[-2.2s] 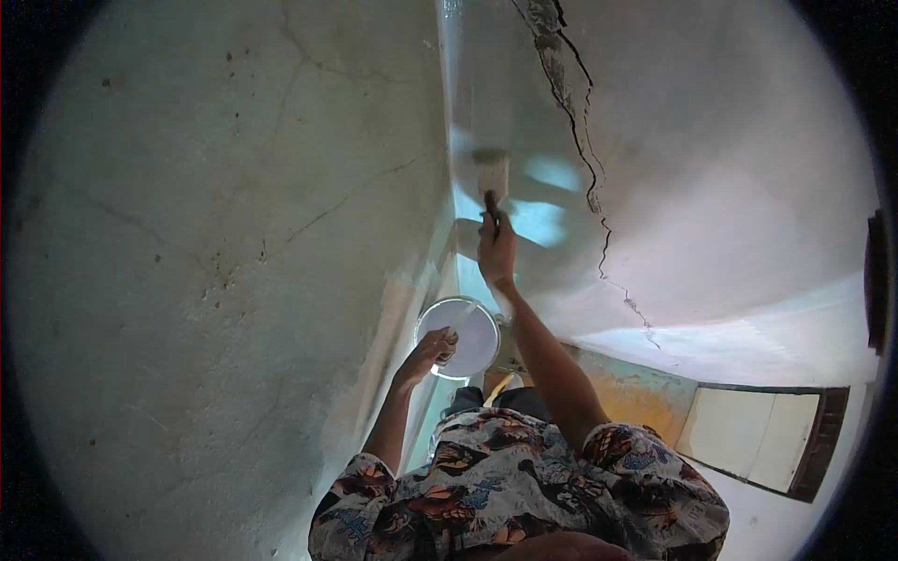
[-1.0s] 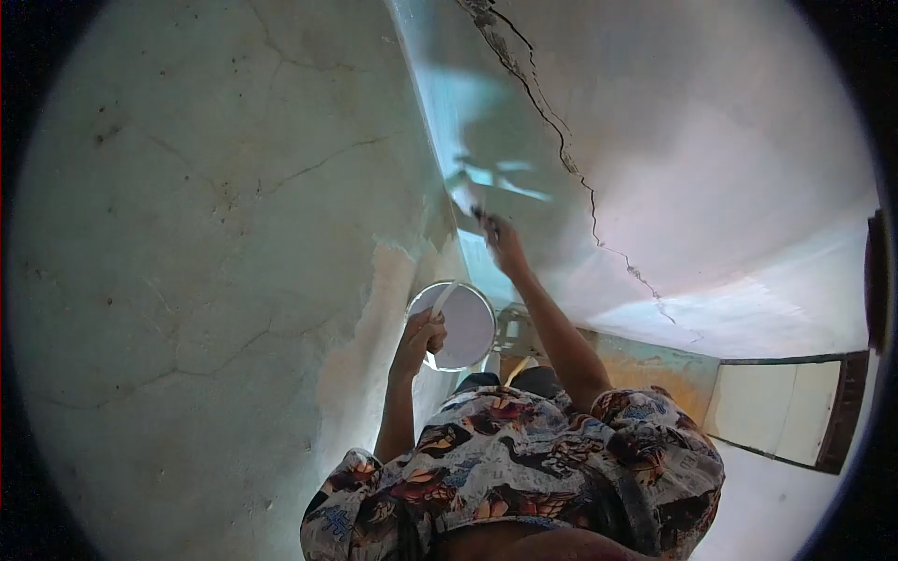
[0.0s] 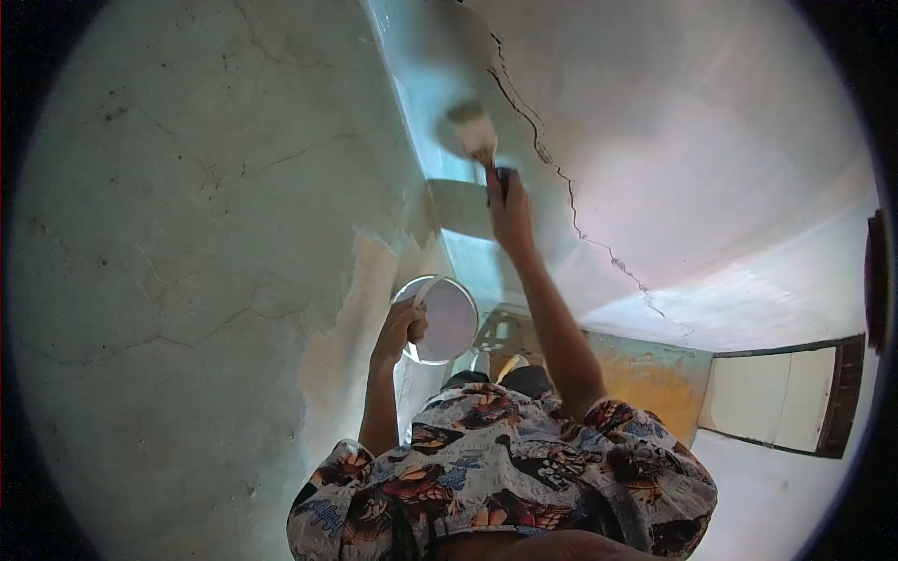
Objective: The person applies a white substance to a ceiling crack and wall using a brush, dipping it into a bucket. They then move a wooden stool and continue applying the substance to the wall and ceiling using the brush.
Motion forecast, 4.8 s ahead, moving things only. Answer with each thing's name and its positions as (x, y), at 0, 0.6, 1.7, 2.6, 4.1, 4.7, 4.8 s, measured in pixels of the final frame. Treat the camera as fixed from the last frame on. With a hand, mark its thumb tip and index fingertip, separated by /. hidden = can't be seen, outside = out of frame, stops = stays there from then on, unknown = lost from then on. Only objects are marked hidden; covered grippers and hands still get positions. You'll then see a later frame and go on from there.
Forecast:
wide paint brush: (483, 150) (468, 223) (494, 129) (530, 244) (468, 138) (466, 76) (467, 86)
right hand: (491, 178)/(495, 177) (461, 225)/(463, 237) (495, 150)/(494, 175) (525, 247)/(520, 262) (471, 156)/(467, 172) (469, 103)/(468, 131) (472, 106)/(471, 132)

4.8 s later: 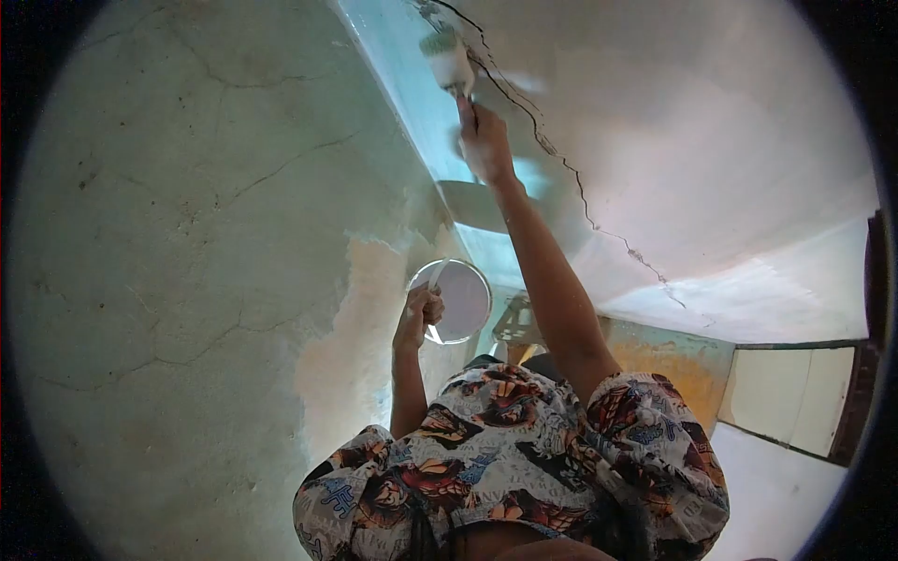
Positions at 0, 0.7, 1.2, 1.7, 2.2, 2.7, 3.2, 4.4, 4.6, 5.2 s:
wide paint brush: (459, 84) (543, 271) (488, 202) (490, 194) (512, 274) (471, 293) hidden (478, 301) (470, 308) (470, 319)
white paint bucket: (449, 302) (449, 311) (448, 309) (444, 300) (434, 299) (446, 296) (441, 297) (434, 286) (433, 290) (438, 293)
left hand: (432, 287)/(432, 299) (433, 306)/(422, 308) (431, 304)/(425, 304) (425, 291)/(421, 296) (428, 292)/(428, 297) (444, 286)/(441, 294) (447, 292)/(449, 299) (428, 275)/(428, 281) (429, 280)/(430, 283) (431, 284)/(424, 289)
right hand: (463, 102)/(467, 126) (560, 281)/(556, 297) (506, 229)/(511, 230) (491, 212)/(498, 212) (528, 289)/(540, 291) (486, 296)/(490, 293) (452, 295)/(448, 285) (500, 317)/(503, 310) (495, 332)/(497, 325) (488, 347)/(494, 338)

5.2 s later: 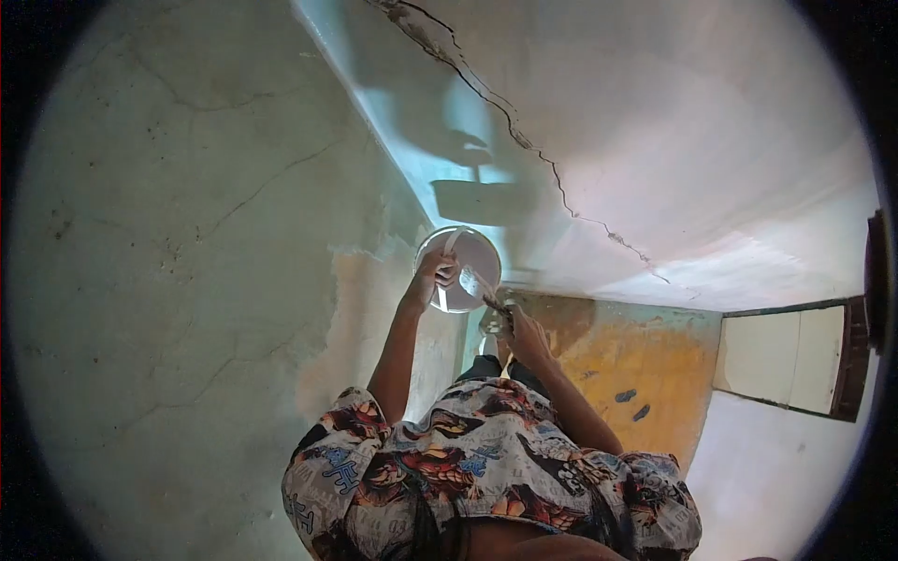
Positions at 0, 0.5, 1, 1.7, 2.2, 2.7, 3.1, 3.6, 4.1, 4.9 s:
wide paint brush: (485, 296) (486, 295) (482, 300) (488, 290) (491, 290) (497, 290) (540, 286) (508, 307) (457, 156) (487, 225)
white paint bucket: (459, 269) (451, 273) (449, 277) (447, 279) (448, 276) (448, 276) (440, 269) (436, 263) (433, 280) (438, 275)
left hand: (451, 260)/(443, 266) (447, 268)/(441, 269) (438, 275)/(436, 270) (438, 276)/(441, 271) (441, 269)/(447, 265) (438, 275)/(439, 270) (438, 266)/(437, 260) (419, 269)/(423, 259) (415, 282)/(416, 273) (419, 283)/(419, 276)
right hand: (506, 322)/(511, 313) (506, 321)/(510, 310) (503, 325)/(506, 309) (508, 321)/(510, 306) (512, 321)/(514, 309) (518, 315)/(523, 304) (545, 302)/(543, 301) (518, 320)/(517, 314) (472, 183)/(470, 179) (496, 242)/(494, 244)

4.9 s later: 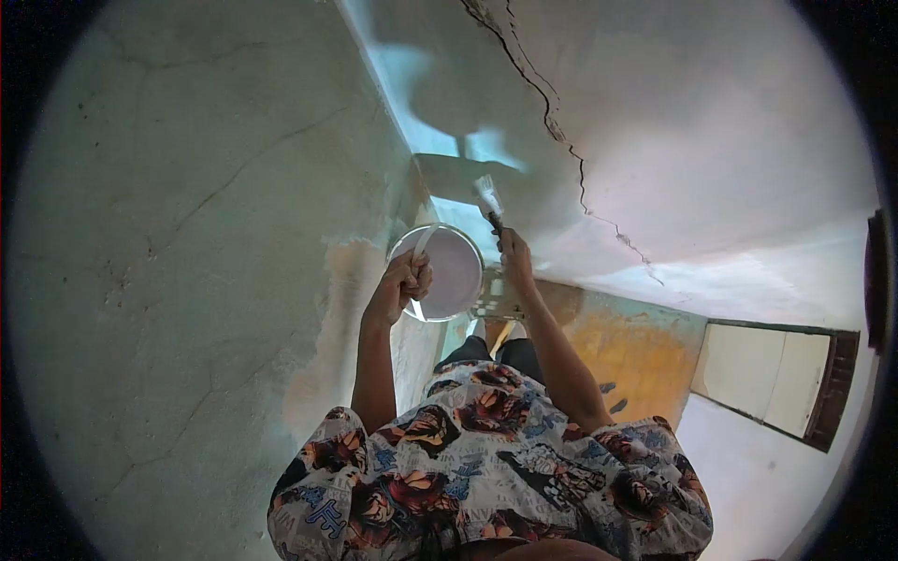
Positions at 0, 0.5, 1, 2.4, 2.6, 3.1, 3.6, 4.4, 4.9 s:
wide paint brush: (492, 212) (501, 175) (497, 119) (493, 130) (488, 184) (496, 193) (501, 194) (486, 179) (476, 187)
left hand: (413, 280)/(414, 270) (410, 284)/(411, 277) (409, 278)/(408, 274) (404, 274)/(403, 269) (404, 276)/(403, 272) (409, 271)/(411, 275) (415, 262)/(419, 268) (420, 275)/(419, 268) (422, 276)/(425, 270)
right hand: (500, 232)/(497, 232) (502, 201)/(503, 198) (498, 155)/(502, 147) (497, 156)/(499, 147) (491, 201)/(493, 196) (500, 214)/(503, 207) (500, 217)/(503, 211) (492, 200)/(491, 198) (481, 204)/(482, 199)

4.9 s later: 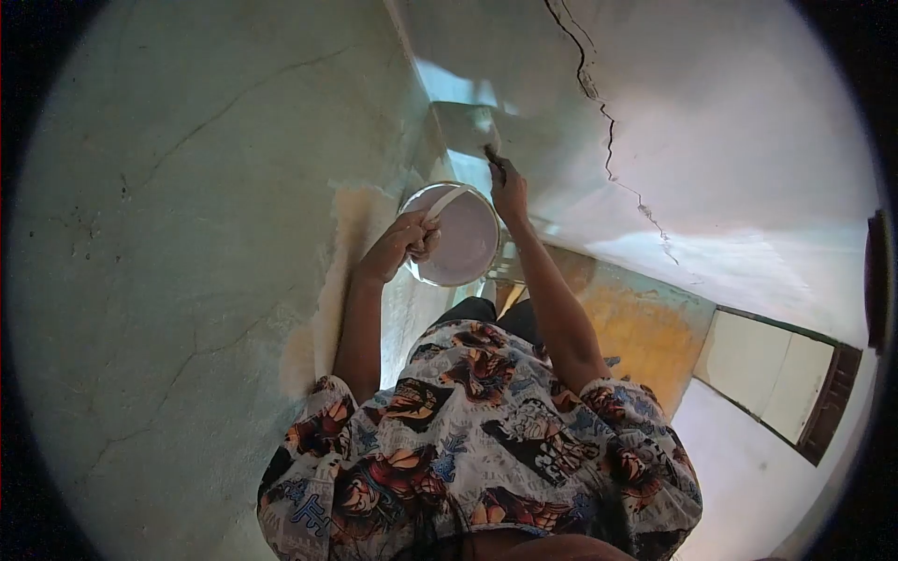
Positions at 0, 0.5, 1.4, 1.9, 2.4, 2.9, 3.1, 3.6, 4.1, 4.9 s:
wide paint brush: (488, 146) (486, 159) (570, 146) (584, 161) (590, 175) (541, 209) (520, 209) (530, 200) (530, 201) (559, 228)
white paint bucket: (449, 234) (448, 239) (460, 238) (470, 236) (479, 235) (467, 245) (471, 246) (498, 247) (505, 244) (531, 253)
left hand: (423, 239)/(426, 232) (424, 238)/(422, 241) (428, 250)/(426, 240) (437, 237)/(436, 230) (446, 236)/(442, 230) (455, 239)/(457, 238) (469, 229)/(469, 238) (500, 242)/(508, 230) (502, 250)/(505, 238) (408, 206)/(398, 182)
right hand: (493, 164)/(494, 159) (491, 172)/(494, 171) (568, 162)/(556, 173) (581, 174)/(562, 194) (588, 188)/(572, 198) (537, 217)/(524, 241) (517, 222)/(499, 236) (509, 223)/(509, 229) (509, 226)/(508, 224) (536, 251)/(540, 256)

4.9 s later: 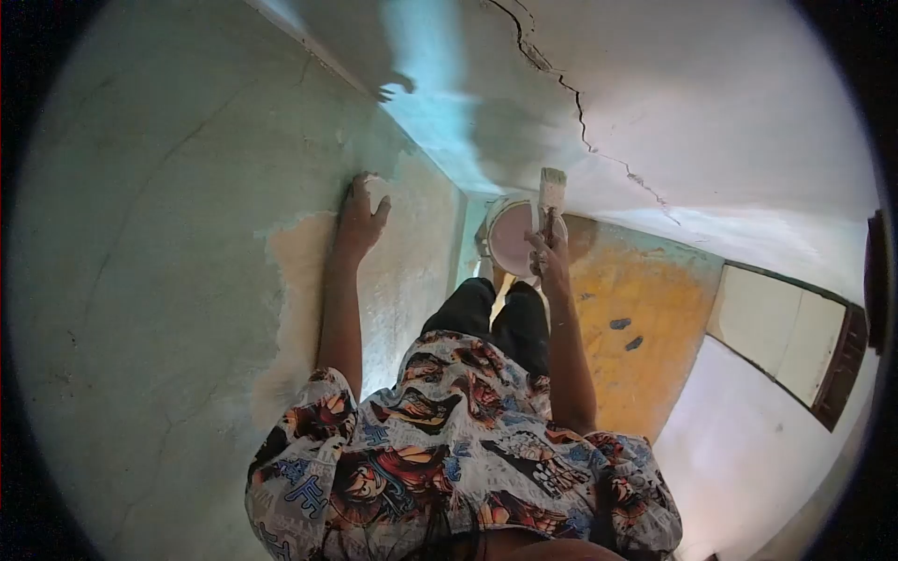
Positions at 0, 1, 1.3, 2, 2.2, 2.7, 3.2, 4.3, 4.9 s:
wide paint brush: (551, 208) (555, 207) (538, 201) (499, 199) (491, 203) (481, 220) (461, 244) hidden hidden
white paint bucket: (523, 237) (538, 236) (527, 236) (508, 223) (504, 231) (491, 260) (438, 272) (431, 271) (426, 277)
left hand: (386, 200)/(373, 176) (312, 237)/(326, 224) (303, 242)/(315, 226) (131, 301)/(129, 265) (146, 260)/(144, 227) (413, 248)/(421, 228) (450, 265)/(464, 243) (422, 257)/(434, 251) (419, 258)/(438, 255)
right hand: (528, 234)/(533, 239) (542, 231)/(550, 217) (533, 225)/(538, 206) (496, 223)/(505, 224) (488, 227)/(498, 233) (485, 236)/(478, 250) (465, 266)/(455, 258) (437, 250)/(437, 238) (447, 256)/(443, 244)

